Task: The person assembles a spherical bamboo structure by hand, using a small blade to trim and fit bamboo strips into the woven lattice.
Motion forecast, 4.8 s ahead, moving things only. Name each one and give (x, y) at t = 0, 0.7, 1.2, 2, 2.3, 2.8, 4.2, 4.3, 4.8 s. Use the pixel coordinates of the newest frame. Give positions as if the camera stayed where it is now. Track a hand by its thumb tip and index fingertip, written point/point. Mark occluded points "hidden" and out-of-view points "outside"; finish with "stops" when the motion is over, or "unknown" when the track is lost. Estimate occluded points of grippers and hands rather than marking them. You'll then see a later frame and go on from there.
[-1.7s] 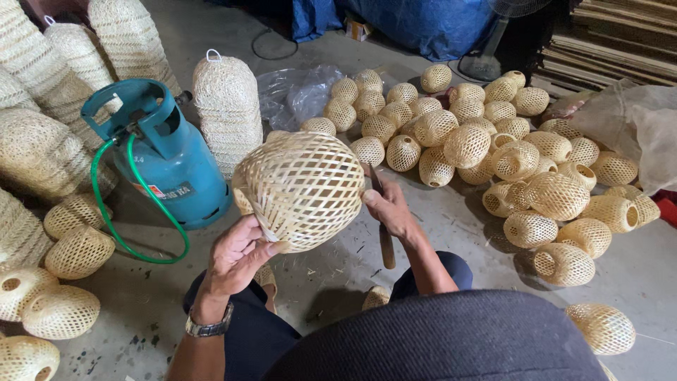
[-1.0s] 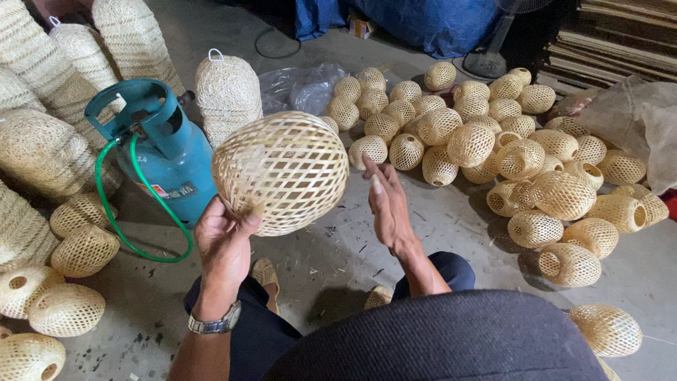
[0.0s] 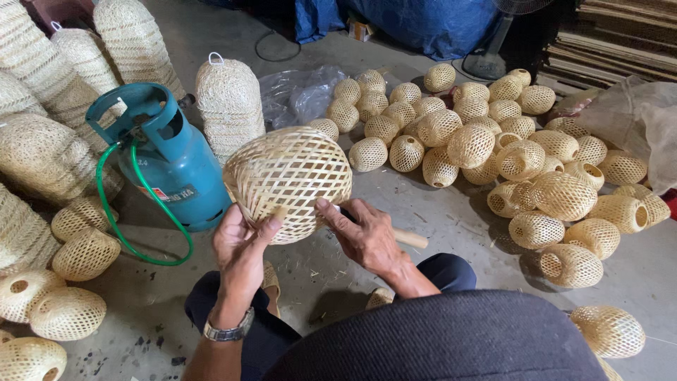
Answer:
round woven bamboo lantern shade: (288, 184) (275, 168) (266, 165) (257, 173) (248, 178) (250, 175) (269, 172) stops
knife with wooden handle: (376, 225) (368, 233) (367, 229) (392, 224) (389, 216) (383, 226) (361, 226) stops
left hand: (277, 219)/(270, 201) (278, 226)/(267, 209) (287, 228)/(273, 215) (294, 222)/(278, 217) (288, 216)/(271, 209) (300, 214)/(284, 219) (260, 216)/(244, 193) (257, 215)/(245, 195) (263, 220)/(249, 198)
right hand: (330, 225)/(320, 199) (339, 225)/(353, 177) (335, 224)/(349, 173) (342, 210)/(324, 178) (337, 208)/(316, 176) (329, 204)/(319, 176) (335, 217)/(344, 178) (333, 217)/(343, 177) (327, 217)/(338, 170)

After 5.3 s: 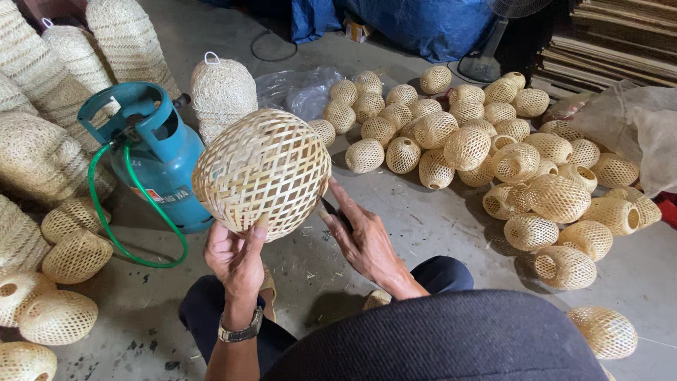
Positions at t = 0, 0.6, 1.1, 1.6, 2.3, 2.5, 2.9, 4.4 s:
knife with wooden handle: (358, 233) (363, 234) (373, 237) (357, 248) (355, 248) (364, 244) (340, 253) (334, 255)
left hand: (261, 226)/(248, 207) (247, 225)/(233, 202) (248, 229)/(236, 210) (264, 228)/(251, 209) (272, 231)/(259, 215) (274, 232)/(260, 221) (279, 230)/(263, 222) (279, 226)/(276, 214)
right hand: (327, 220)/(333, 177) (331, 220)/(344, 175) (332, 224)/(349, 173) (314, 238)/(330, 185) (312, 240)/(326, 184) (316, 238)/(324, 181) (314, 239)/(303, 206) (303, 237)/(299, 207)

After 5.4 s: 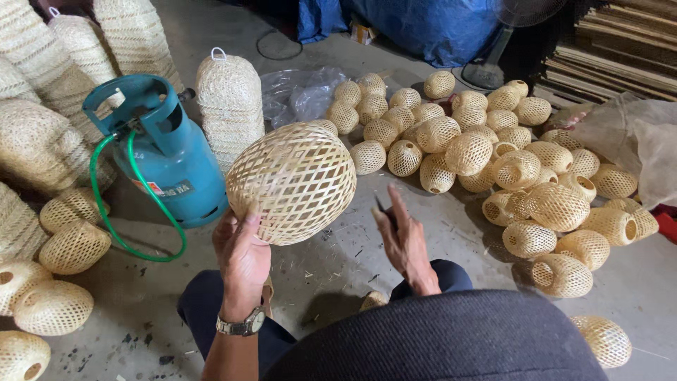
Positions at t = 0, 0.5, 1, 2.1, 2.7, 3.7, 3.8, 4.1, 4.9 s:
round woven bamboo lantern shade: (291, 183) (282, 175) (282, 175) (289, 198) (277, 186) (273, 184) (272, 183) (271, 183) (281, 186)
knife with wooden handle: (395, 224) (386, 243) (391, 245) (387, 232) (383, 223) (368, 237) (363, 237) (359, 236) (362, 216)
left hand: (252, 216)/(250, 197) (250, 218)/(243, 198) (258, 222)/(247, 202) (248, 212)/(247, 193) (225, 202)/(225, 188) (220, 203)/(216, 198) (218, 203)/(213, 200) (220, 205)/(217, 188) (243, 213)/(240, 186)
right hand: (378, 216)/(392, 186) (345, 232)/(363, 182) (346, 232)/(364, 178) (341, 236)/(329, 214) (366, 210)/(379, 176) (341, 223)/(341, 187) (337, 229)/(342, 187) (332, 228)/(329, 190) (332, 223)/(340, 201)

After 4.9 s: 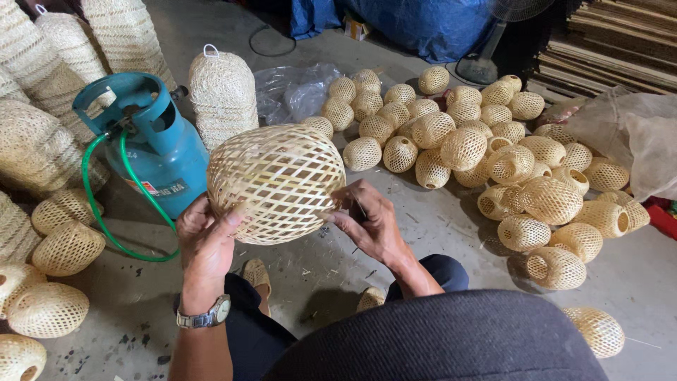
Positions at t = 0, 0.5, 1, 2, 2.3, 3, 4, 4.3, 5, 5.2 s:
round woven bamboo lantern shade: (276, 184) (284, 190) (287, 191) (284, 190) (285, 196) (284, 194) (282, 194) (285, 198) (279, 185) (272, 182)
knife with wooden handle: (358, 213) (376, 217) (376, 221) (370, 220) (374, 226) (378, 224) (355, 228) (355, 226) (379, 230) (371, 238)
left hand: (238, 211)/(234, 184) (236, 209)/(239, 185) (237, 209)/(242, 188) (248, 230)/(246, 205) (244, 237)/(242, 210) (245, 238)/(247, 208) (276, 245)/(271, 223) (279, 248)/(273, 227) (291, 235)/(282, 218) (297, 231)/(282, 217)
right hand: (327, 220)/(336, 199) (342, 223)/(340, 199) (347, 232)/(345, 206) (345, 219)/(350, 200) (347, 240)/(346, 211) (340, 237)/(348, 208) (332, 230)/(337, 206) (332, 229)/(335, 209) (347, 222)/(338, 184) (323, 239)/(329, 189)

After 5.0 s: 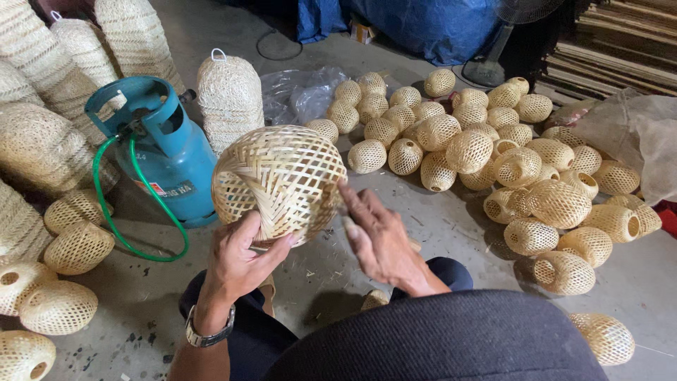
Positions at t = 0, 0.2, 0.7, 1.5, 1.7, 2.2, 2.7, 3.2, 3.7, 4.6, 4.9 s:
round woven bamboo lantern shade: (279, 186) (272, 184) (269, 182) (268, 194) (269, 196) (296, 199) (291, 198) (294, 194) (298, 189) (316, 194) (312, 188)
knife with wooden handle: (379, 231) (370, 238) (364, 237) (374, 239) (371, 235) (377, 247) (365, 235) (363, 226) (363, 220) (386, 226) (382, 222)
left hand: (291, 235)/(283, 219) (297, 231)/(282, 217) (297, 231)/(284, 217) (296, 229)/(277, 221) (294, 227)/(277, 220) (257, 211)/(266, 211) (267, 208)/(273, 198) (275, 203)/(285, 190) (283, 202)/(285, 187) (307, 194)/(308, 193) (307, 187)/(304, 173)
right hand: (346, 222)/(338, 185) (323, 239)/(328, 190) (321, 238)/(318, 191) (325, 232)/(314, 203) (350, 207)/(346, 181) (360, 202)/(356, 183) (341, 201)/(344, 186) (349, 190)/(342, 177) (350, 183)/(344, 166) (364, 167)/(353, 174) (371, 161)/(356, 181)

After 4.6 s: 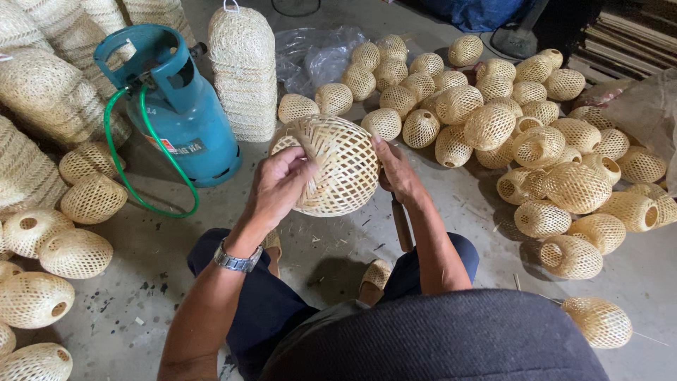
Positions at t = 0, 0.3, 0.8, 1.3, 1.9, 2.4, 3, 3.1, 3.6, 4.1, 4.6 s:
round woven bamboo lantern shade: (326, 165) (323, 158) (331, 156) (337, 156) (336, 155) (336, 153) (343, 155) (342, 153) (336, 143) (338, 146) (332, 148)
knife with wooden handle: (397, 203) (393, 199) (394, 197) (398, 197) (399, 198) (394, 195) (398, 192) (399, 193) (395, 184) stops
left hand: (317, 165)/(318, 163) (318, 157)/(315, 141) (316, 162)/(315, 134) (318, 163)/(320, 141) (309, 156)/(317, 149) (319, 174)/(318, 151) (321, 213)/(328, 189) (318, 180)/(319, 170) (329, 207)/(330, 184) (329, 201)/(327, 174) (329, 204)/(318, 171)
right hand: (379, 139)/(366, 146) (387, 134)/(369, 154) (389, 139)/(373, 147) (395, 135)/(382, 144) (397, 135)/(385, 134) (399, 144)/(398, 129) (391, 184)/(393, 134) (383, 192)/(396, 137) (390, 172)/(401, 117) (381, 186)/(407, 124) (379, 194)/(401, 120)

